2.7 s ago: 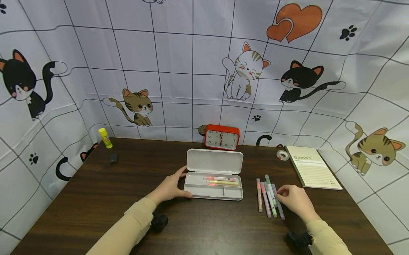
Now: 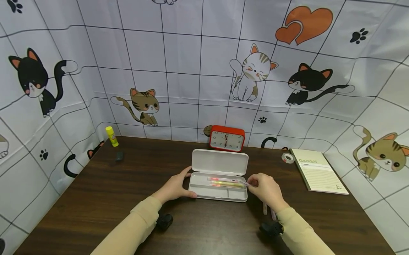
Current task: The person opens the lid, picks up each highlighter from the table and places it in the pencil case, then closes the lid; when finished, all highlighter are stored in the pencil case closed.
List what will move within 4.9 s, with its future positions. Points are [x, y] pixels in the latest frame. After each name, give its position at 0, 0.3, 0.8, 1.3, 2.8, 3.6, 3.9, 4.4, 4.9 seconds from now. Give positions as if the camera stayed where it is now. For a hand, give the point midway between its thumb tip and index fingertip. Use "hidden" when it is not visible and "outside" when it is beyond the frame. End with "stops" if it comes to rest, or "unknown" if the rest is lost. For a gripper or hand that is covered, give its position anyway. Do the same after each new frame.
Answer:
pale purple highlighter: [244, 183] [234, 182] [227, 182] stops
right hand: [245, 185] [236, 184] [226, 183] [223, 181] [253, 185] [272, 190] [274, 193] [275, 194] [282, 197]

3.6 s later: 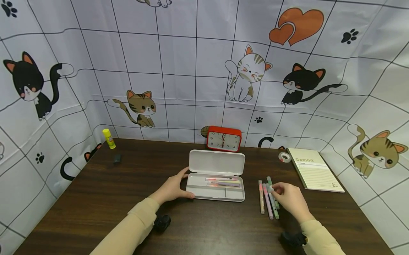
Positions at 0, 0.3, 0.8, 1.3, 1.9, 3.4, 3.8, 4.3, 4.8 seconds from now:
green and white highlighter: [273, 193] [273, 193] [274, 192] [279, 192] [279, 190] [236, 185] [226, 186] [212, 187] [208, 189]
right hand: [269, 190] [271, 192] [272, 193] [278, 196] [280, 193] [240, 186] [228, 187] [215, 188] [214, 186]

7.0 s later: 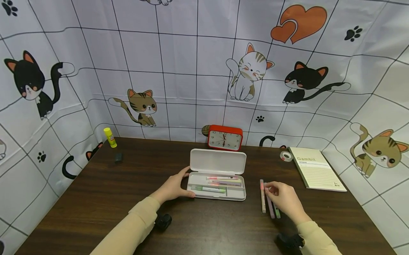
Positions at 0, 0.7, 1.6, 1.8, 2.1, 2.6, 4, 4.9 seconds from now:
light green and white highlighter: [275, 203] [275, 200] [281, 201] [282, 201] [283, 198] [278, 194] [239, 185] [213, 187]
right hand: [263, 189] [270, 194] [277, 199] [278, 199] [279, 197] [273, 193] [238, 186] [212, 188]

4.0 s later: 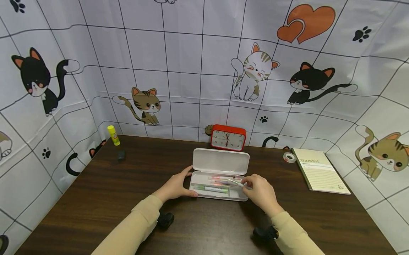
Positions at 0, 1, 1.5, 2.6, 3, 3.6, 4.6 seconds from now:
light green and white highlighter: [242, 186] [215, 187] [211, 193] stops
right hand: [240, 186] [214, 188] [216, 186] [250, 187] [261, 190] [270, 197] [275, 201]

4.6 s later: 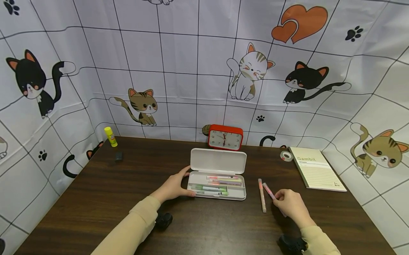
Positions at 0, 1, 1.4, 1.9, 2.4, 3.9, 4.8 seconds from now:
pink and lilac highlighter: [274, 198] [264, 191] [254, 190] [241, 188] [228, 187] [208, 190] [208, 190]
right hand: [272, 199] [261, 193] [251, 191] [239, 188] [228, 189] [210, 186] [228, 186]

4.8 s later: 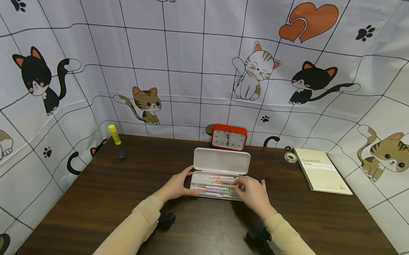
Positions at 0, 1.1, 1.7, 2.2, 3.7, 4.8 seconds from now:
peach orange highlighter: [264, 185] [264, 185] [265, 199] [265, 199] [264, 194] [231, 188]
right hand: [231, 187] [256, 189] [263, 193] [262, 195] [261, 193] [235, 188]

